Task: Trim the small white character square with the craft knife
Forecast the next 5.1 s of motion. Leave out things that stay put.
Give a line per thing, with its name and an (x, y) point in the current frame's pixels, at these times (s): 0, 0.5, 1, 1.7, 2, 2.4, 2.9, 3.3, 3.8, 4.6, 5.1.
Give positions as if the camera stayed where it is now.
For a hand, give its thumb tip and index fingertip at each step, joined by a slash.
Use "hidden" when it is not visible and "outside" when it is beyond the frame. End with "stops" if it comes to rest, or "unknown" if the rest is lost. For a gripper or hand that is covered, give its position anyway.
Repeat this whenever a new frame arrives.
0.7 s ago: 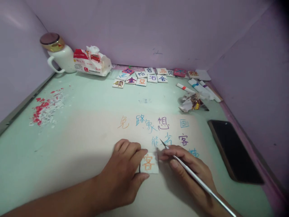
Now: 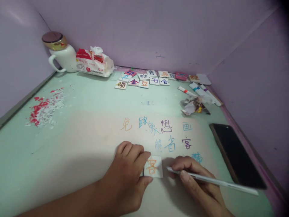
silver craft knife: (210, 180) (202, 170) (202, 173) (201, 175) (210, 175) (215, 190) (203, 169) (239, 180) (215, 186) (225, 182) (201, 196)
left hand: (146, 174)/(152, 160) (145, 174)/(153, 160) (145, 172)/(152, 161) (145, 172)/(151, 161) (144, 173)/(151, 160) (144, 171)/(150, 157) (146, 171)/(152, 156) (146, 169)/(153, 156) (147, 173)/(153, 156) (143, 173)/(154, 156) (138, 175)/(154, 159)
right hand: (180, 171)/(173, 172) (178, 165)/(172, 171) (175, 168)/(170, 173) (173, 168)/(169, 177) (180, 168)/(176, 177) (178, 180)/(173, 175) (182, 164)/(173, 165) (210, 167)/(202, 161) (181, 175)/(176, 173) (188, 169)/(184, 167) (185, 175)/(179, 165)

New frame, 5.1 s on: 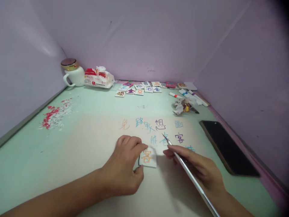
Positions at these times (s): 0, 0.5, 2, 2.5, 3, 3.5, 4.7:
silver craft knife: (189, 174) (192, 162) (177, 170) (176, 159) (173, 156) stops
left hand: (136, 167)/(149, 150) (147, 166)/(148, 150) (144, 164)/(151, 151) (143, 164)/(149, 149) (145, 164)/(146, 151) (145, 164)/(147, 151) (148, 164)/(149, 155)
right hand: (177, 162)/(168, 149) (179, 154)/(176, 152) (167, 165)/(165, 169) (170, 154)/(165, 156) (164, 151)/(162, 153) (163, 152)/(162, 157) (163, 151)/(162, 158)

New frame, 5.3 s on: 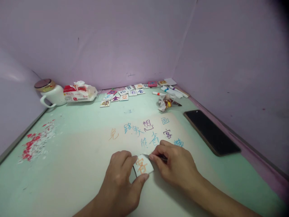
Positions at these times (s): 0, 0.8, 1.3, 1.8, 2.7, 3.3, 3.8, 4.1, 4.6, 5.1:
silver craft knife: (167, 159) (168, 157) (166, 155) (166, 155) (167, 152) (168, 148) (167, 157) stops
left hand: (141, 171)/(139, 160) (141, 171)/(139, 160) (141, 172)/(139, 162) (142, 171)/(139, 162) (141, 174)/(142, 155) (137, 172)/(142, 157) stops
right hand: (154, 155)/(154, 161) (153, 153)/(154, 158) (154, 154)/(154, 158) (153, 155)/(154, 159) (156, 149)/(155, 153) (159, 144)/(159, 150) (155, 156)/(155, 160) (155, 156)/(156, 161) (155, 158)/(160, 163) (156, 160)/(157, 163)

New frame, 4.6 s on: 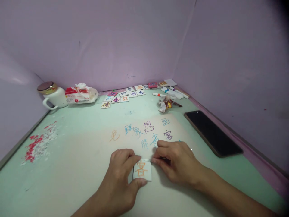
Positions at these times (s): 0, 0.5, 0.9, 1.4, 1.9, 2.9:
silver craft knife: (169, 156) (169, 158) (170, 158) (171, 162) (173, 159) (171, 158)
right hand: (156, 159)/(161, 164) (157, 161)/(158, 165) (157, 159)/(161, 165) (159, 166)/(160, 170) (159, 160)/(162, 165) (159, 161)/(162, 165)

